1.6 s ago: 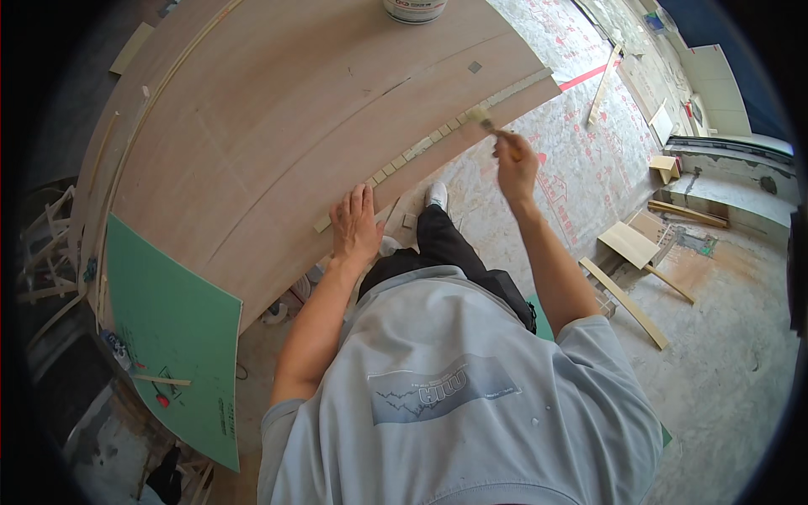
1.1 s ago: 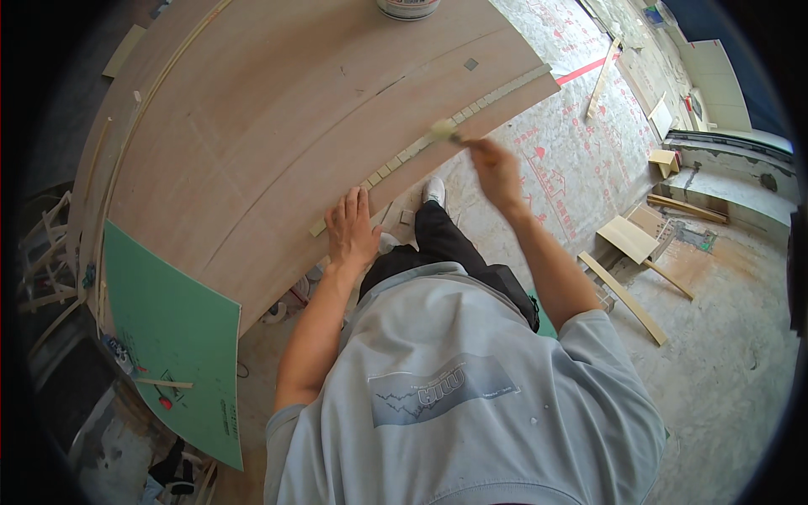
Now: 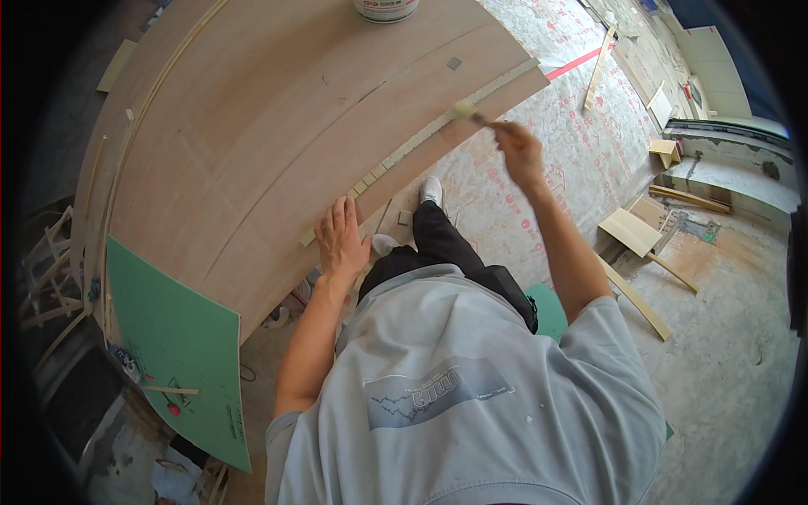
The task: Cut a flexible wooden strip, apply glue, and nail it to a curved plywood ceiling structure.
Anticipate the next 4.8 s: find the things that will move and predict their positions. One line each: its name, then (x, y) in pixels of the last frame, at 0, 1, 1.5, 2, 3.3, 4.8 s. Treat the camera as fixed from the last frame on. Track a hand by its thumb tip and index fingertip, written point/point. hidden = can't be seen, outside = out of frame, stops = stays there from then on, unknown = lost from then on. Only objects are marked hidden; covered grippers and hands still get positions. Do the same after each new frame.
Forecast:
wooden-handled glue brush: (480, 119) outside outside outside (342, 233) (421, 158)
left hand: (368, 236)/(348, 197) (370, 239)/(350, 208) (368, 245)/(350, 210) (364, 246)/(343, 212) (332, 259)/(315, 232) (320, 262)/(310, 238)
right hand: (496, 132)/(493, 125) outside outside outside (362, 248)/(358, 237) (430, 176)/(428, 168)

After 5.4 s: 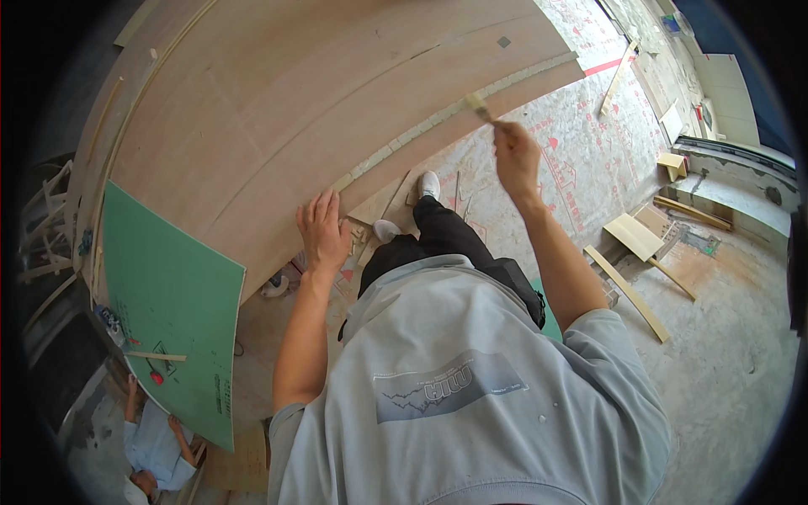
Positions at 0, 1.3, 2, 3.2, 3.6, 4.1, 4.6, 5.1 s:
wooden-handled glue brush: (486, 115) outside outside (360, 196) (364, 191) (363, 188) (356, 189) (375, 177)
left hand: (346, 220)/(336, 193) (342, 276)/(327, 264) (337, 259)/(323, 247) (346, 187)/(339, 177) (346, 187)/(339, 178) (348, 187)/(333, 171) stops
right hand: (491, 136)/(488, 128) outside outside (380, 211)/(378, 200) (382, 205)/(379, 196) (377, 204)/(376, 195) (377, 203)/(376, 193) (395, 194)/(395, 184)

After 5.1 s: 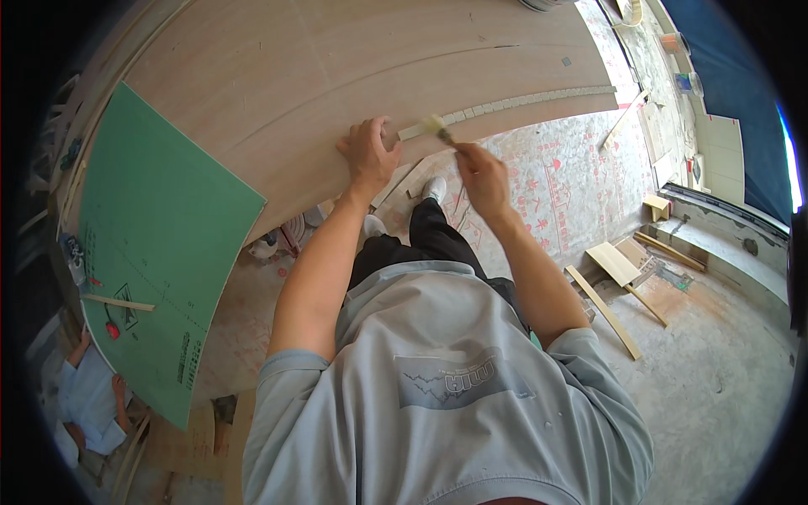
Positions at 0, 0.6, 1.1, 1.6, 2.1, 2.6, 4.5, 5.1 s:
kerf-cut flexible wooden strip: (495, 106) (495, 106) (495, 106) (495, 106) (495, 106) (495, 106) (495, 105) (515, 100)
wooden-handled glue brush: (446, 136) (425, 149) (471, 131) (563, 111) (618, 102) (623, 5) outside outside
left hand: (397, 144)/(388, 120) (389, 149)/(391, 127) (398, 143)/(394, 132) (382, 153)/(377, 140) (363, 163)/(358, 148) (369, 163)/(364, 149) (404, 141)/(399, 132) (416, 123)/(411, 109)
right hand: (462, 156)/(462, 148) (440, 170)/(439, 161) (475, 153)/(476, 146) (569, 126)/(569, 124) (625, 116)/(624, 115) (628, 19)/(624, 14) (604, 86)/(594, 77) (634, 86)/(627, 74)

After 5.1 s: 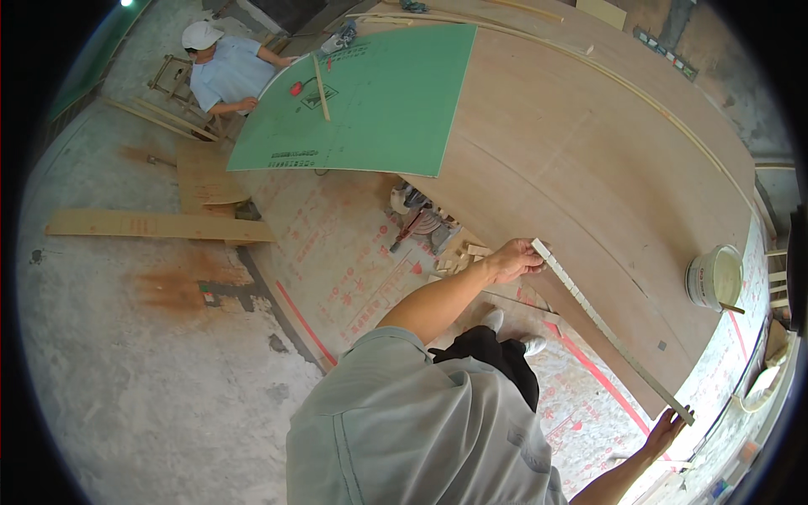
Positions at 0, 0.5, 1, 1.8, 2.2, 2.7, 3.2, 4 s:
kerf-cut flexible wooden strip: (606, 331) (650, 411) (671, 487) (762, 417) hidden hidden (745, 93) outside
left hand: (542, 258)/(550, 249) (628, 345)/(639, 331) (704, 442)/(712, 434) unknown
right hand: (684, 421)/(691, 411) outside outside unknown

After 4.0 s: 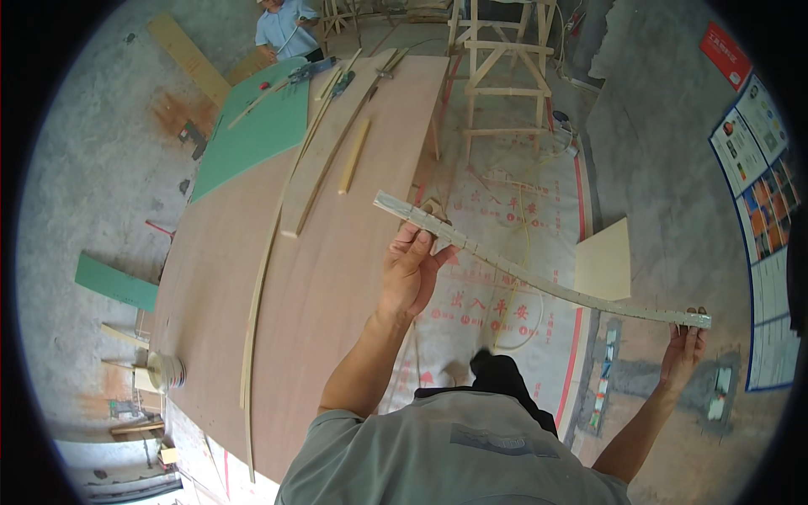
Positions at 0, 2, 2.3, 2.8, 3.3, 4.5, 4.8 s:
kerf-cut flexible wooden strip: (537, 282) outside outside outside outside outside hidden
left hand: (426, 232)/(434, 210) outside outside outside outside unknown
right hand: (694, 331)/(699, 310) outside outside outside outside outside outside

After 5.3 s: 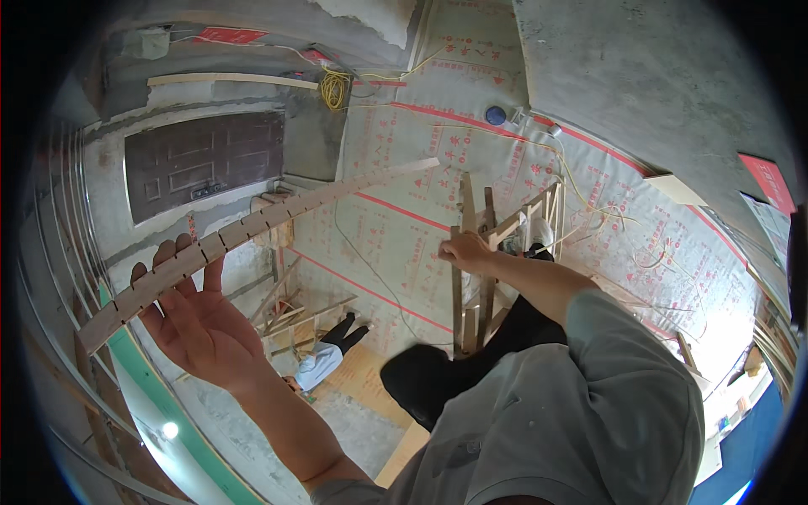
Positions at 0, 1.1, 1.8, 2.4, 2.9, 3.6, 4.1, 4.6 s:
kerf-cut flexible wooden strip: (252, 225) (197, 287) hidden hidden hidden hidden hidden hidden
left hand: (162, 302)/(141, 263) (134, 295)/(117, 265) unknown

